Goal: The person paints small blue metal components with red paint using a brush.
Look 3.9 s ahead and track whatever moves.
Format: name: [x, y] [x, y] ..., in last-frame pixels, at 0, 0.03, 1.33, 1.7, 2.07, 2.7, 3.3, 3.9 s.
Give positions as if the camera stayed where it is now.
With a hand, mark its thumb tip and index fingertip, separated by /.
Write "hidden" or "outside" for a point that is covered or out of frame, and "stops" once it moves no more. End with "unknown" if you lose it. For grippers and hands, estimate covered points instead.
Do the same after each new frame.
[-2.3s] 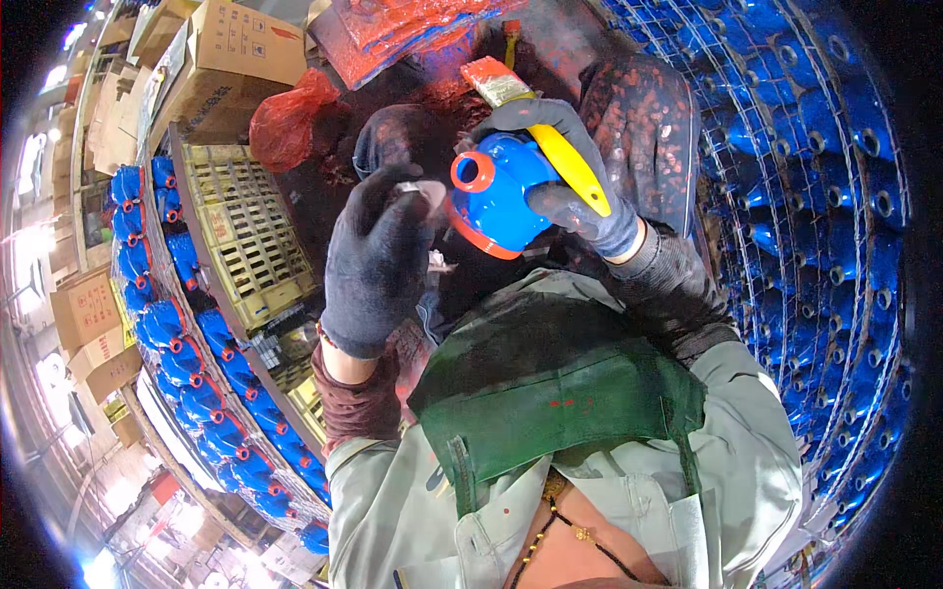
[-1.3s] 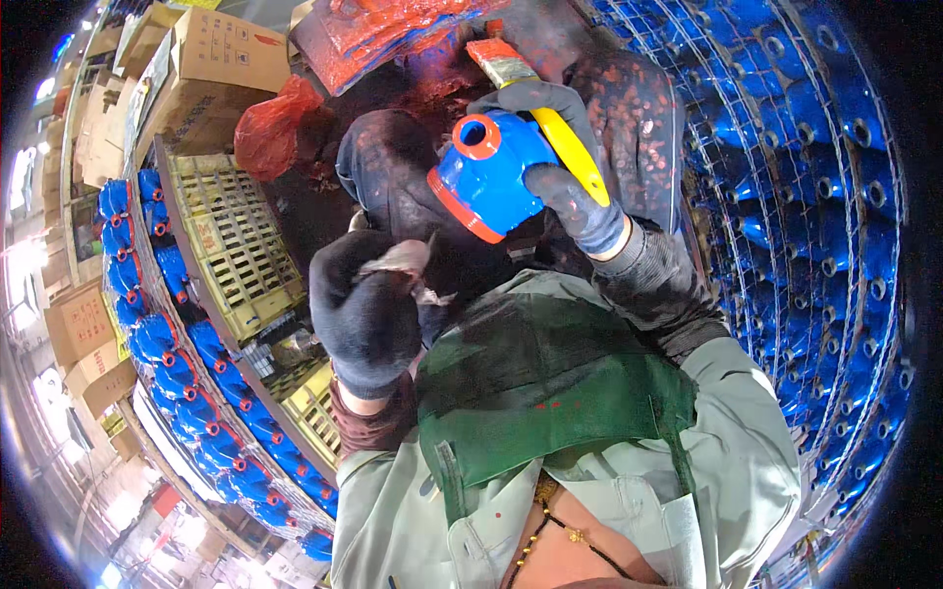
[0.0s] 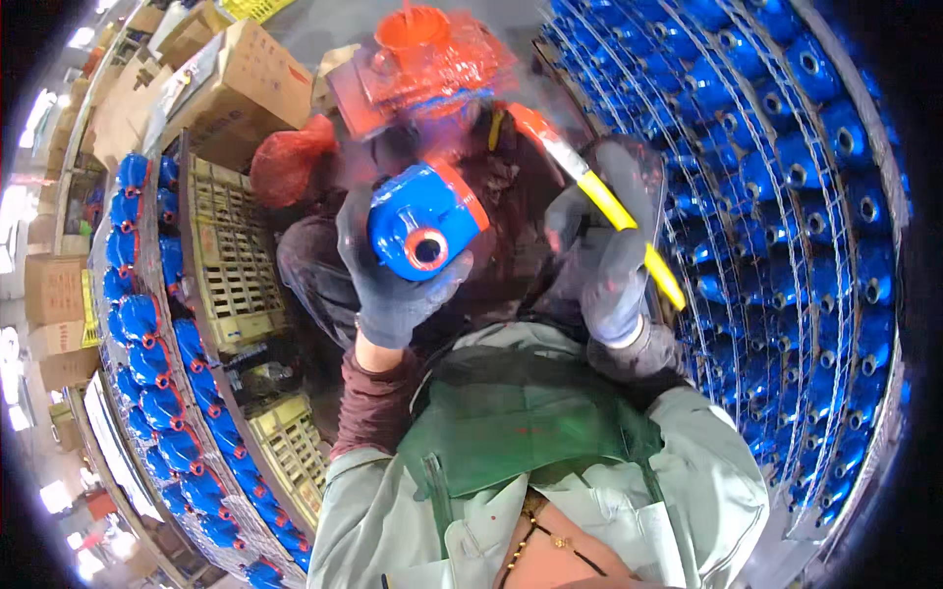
yellow-handled paintbrush: [592, 186] [593, 189] [512, 213] [510, 197] [532, 181] [499, 181] outside hidden
blue metal valve housing: [424, 221] [427, 225] [427, 202] [408, 188] [190, 371] hidden hidden hidden
left hand: [462, 257]/[352, 192] [465, 262]/[361, 199] [417, 195]/[428, 189] [395, 184]/[397, 176] [191, 394]/[171, 367] [144, 222]/[124, 227] outside [693, 86]/[692, 72]
right hand: [607, 234]/[583, 175] [604, 233]/[590, 175] [507, 214]/[506, 206] [515, 196]/[511, 183] [528, 183]/[519, 170] [485, 201]/[472, 169] [779, 47]/[753, 5] unknown

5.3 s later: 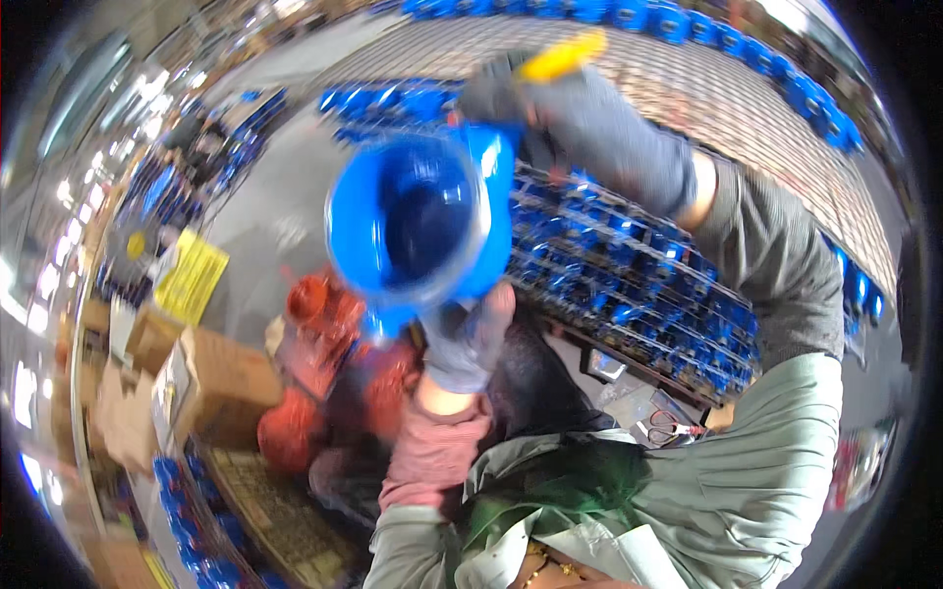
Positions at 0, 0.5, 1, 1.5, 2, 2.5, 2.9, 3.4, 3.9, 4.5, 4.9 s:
yellow-handled paintbrush: [542, 68] [350, 278] [324, 281] [349, 263] [315, 278] [307, 308] [311, 311] [321, 300] [331, 284] stops
blue metal valve housing: [423, 221] [264, 384] [226, 419] [235, 403] [292, 363] [306, 357] [295, 356] [299, 365] [314, 370] [351, 379] [324, 352]
left hand: [505, 288]/[438, 244] [222, 386]/[235, 338] [218, 463]/[210, 419] [223, 443]/[217, 400] [327, 373]/[262, 372] [342, 374]/[279, 358] [309, 370]/[279, 362] [262, 395]/[308, 341] [284, 381]/[332, 343] [311, 385]/[365, 355] [300, 374]/[317, 350]
right hand: [491, 107]/[476, 120] [341, 278]/[329, 267] [317, 283]/[322, 278] [343, 256]/[349, 261] [311, 273]/[310, 268] [308, 314]/[309, 296] [310, 314]/[314, 297] [317, 288]/[320, 285] [335, 269]/[327, 273] [337, 272]/[319, 279] [327, 296]/[326, 283]

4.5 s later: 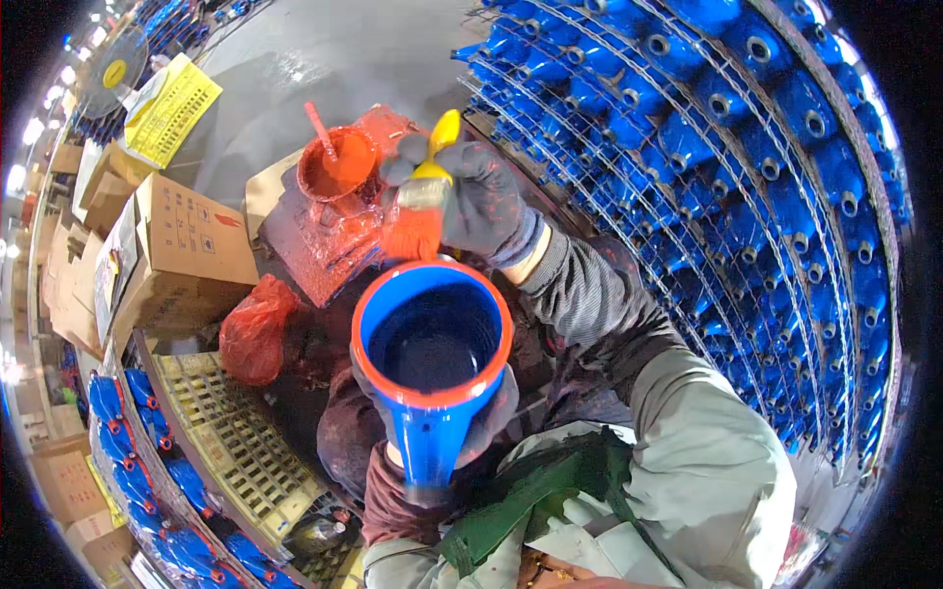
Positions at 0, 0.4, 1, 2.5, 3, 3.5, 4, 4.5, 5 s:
yellow-handled paintbrush: [430, 177] [462, 185] [469, 189] [425, 162] [370, 141] [416, 130] [429, 151] [449, 186] [417, 173]
blue metal valve housing: [432, 358] [366, 281] [355, 279] [352, 302] [264, 340] [257, 335] [367, 284] [403, 279] [402, 303]
left hand: [344, 351]/[464, 319] [320, 321]/[346, 268] [279, 330]/[335, 258] [334, 324]/[386, 259] [225, 354]/[264, 294] [211, 377]/[218, 328] [397, 295]/[331, 265] [425, 294]/[370, 255] [313, 308]/[363, 256]
right hand: [449, 150]/[409, 152] [440, 201]/[452, 173] [467, 170]/[474, 149] [443, 154]/[411, 169] [361, 140]/[370, 138] [415, 117]/[415, 126] [431, 149]/[424, 148] [418, 199]/[417, 193] [438, 155]/[402, 186]

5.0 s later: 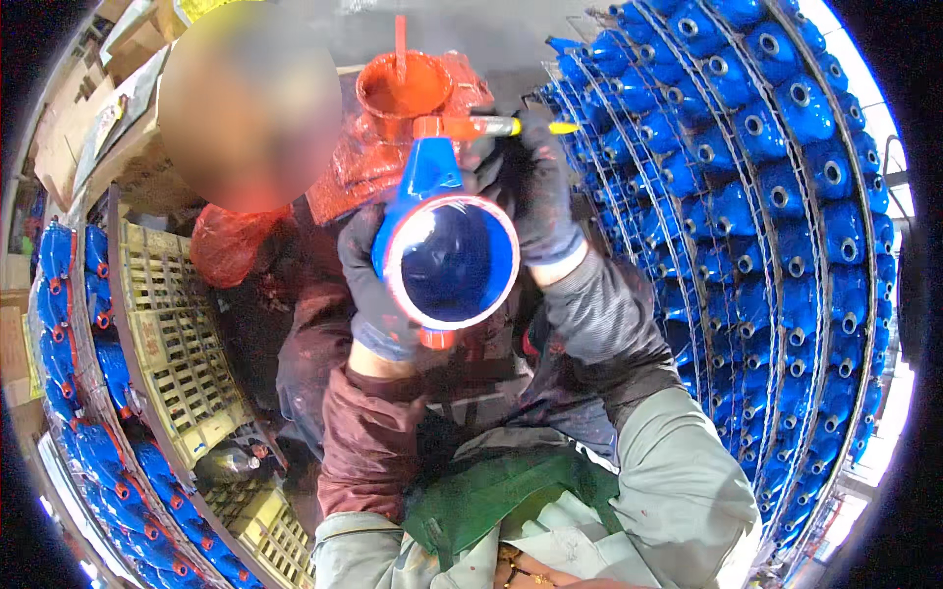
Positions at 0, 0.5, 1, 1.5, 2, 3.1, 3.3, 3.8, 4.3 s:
yellow-handled paintbrush: [508, 127] [512, 120] [564, 281] [634, 464] [597, 355] [609, 359] [762, 283] hidden [878, 242]
blue metal valve housing: [445, 247] [448, 212] [375, 238] [471, 462] [345, 486] hidden hidden hidden hidden
left hand: [344, 217]/[421, 183] [313, 216]/[450, 168] [309, 254]/[350, 185] [474, 475]/[493, 511] [347, 544]/[307, 438] [104, 298]/[75, 261] [438, 370]/[448, 326] [462, 335]/[462, 314] [437, 331]/[442, 320]
right hand: [537, 119]/[488, 132] [535, 113]/[475, 107] [598, 275]/[554, 279] [644, 478]/[640, 440] [615, 355]/[595, 335] [579, 384]/[577, 330] [718, 317]/[768, 274] unknown

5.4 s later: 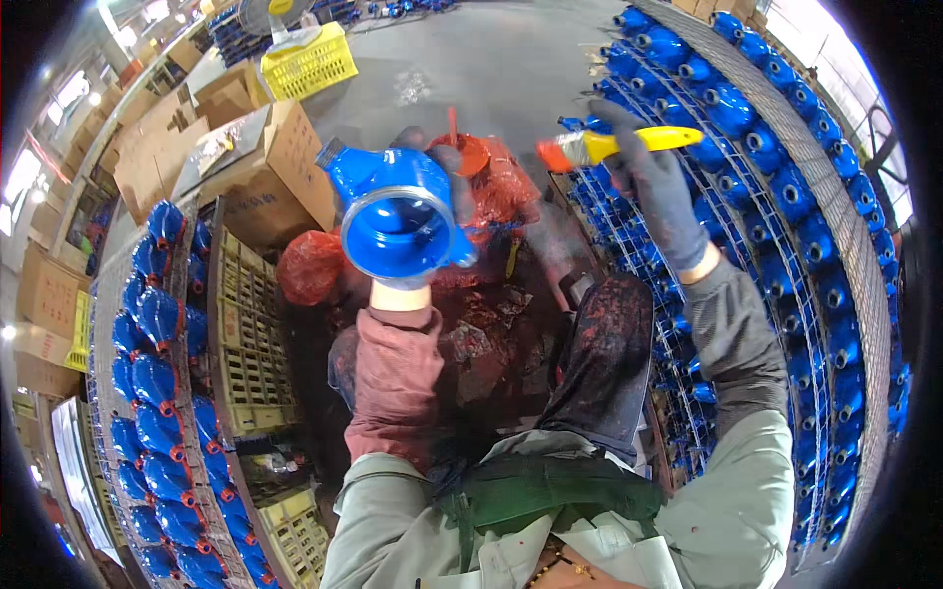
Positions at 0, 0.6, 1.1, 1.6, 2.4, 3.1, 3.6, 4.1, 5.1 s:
yellow-handled paintbrush: [611, 144] [490, 152] [527, 155] [578, 173] [565, 179] [562, 167] [556, 167] [571, 144] [572, 164]
blue metal valve housing: [395, 215] [310, 197] [383, 193] [473, 209] [464, 211] [458, 223] [494, 276] [484, 225] [506, 242]
left hand: [316, 180]/[393, 144] [268, 238]/[290, 189] [361, 220]/[366, 192] [503, 255]/[440, 191] [443, 229]/[428, 207] [402, 210]/[490, 208] [470, 256]/[545, 276] [471, 249]/[454, 217] [507, 273]/[523, 264]
right hand: [622, 128]/[597, 117] [489, 143]/[491, 148] [541, 145]/[527, 150] [603, 160]/[569, 163] [590, 168]/[571, 163] [577, 153]/[557, 157] [560, 157]/[538, 148] [579, 135]/[561, 134] [561, 154]/[559, 146]

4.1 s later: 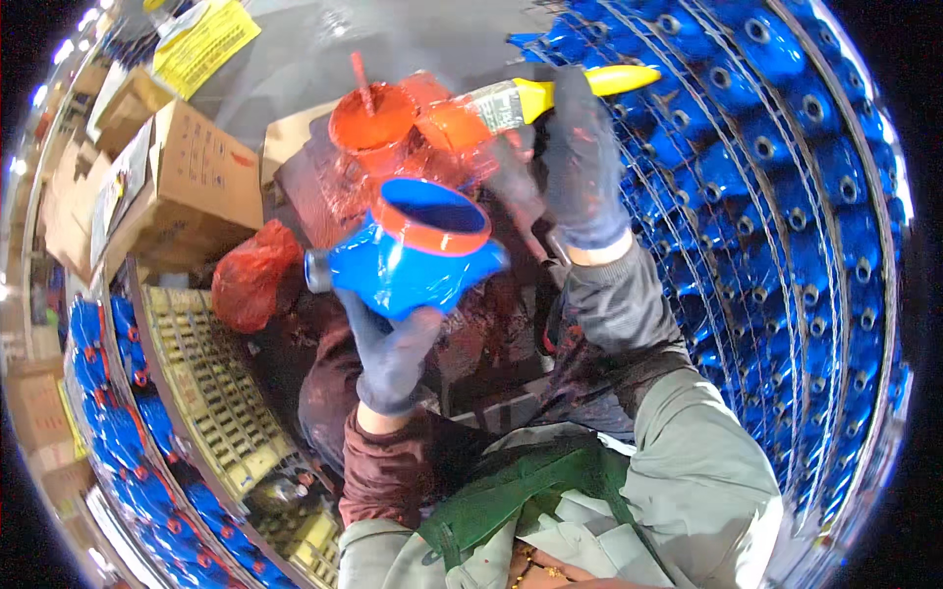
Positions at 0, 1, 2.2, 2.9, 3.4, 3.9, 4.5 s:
yellow-handled paintbrush: [536, 99] [550, 156] [551, 191] [537, 117] [472, 185] [540, 211] [533, 220]
blue metal valve housing: [415, 253] [454, 272] [379, 237] [378, 238] [383, 263] [477, 269] [584, 212]
left hand: [405, 301]/[369, 250] [464, 309]/[484, 316] [435, 274]/[315, 235] [298, 273]/[373, 200] [303, 289]/[367, 220] [387, 291]/[368, 252] [356, 426]/[346, 420]
right hand: [550, 84]/[516, 82] [529, 144]/[521, 120] [579, 164]/[542, 153] [549, 106]/[540, 82] [456, 171]/[415, 162] [522, 205]/[443, 204] [574, 196]/[553, 175]

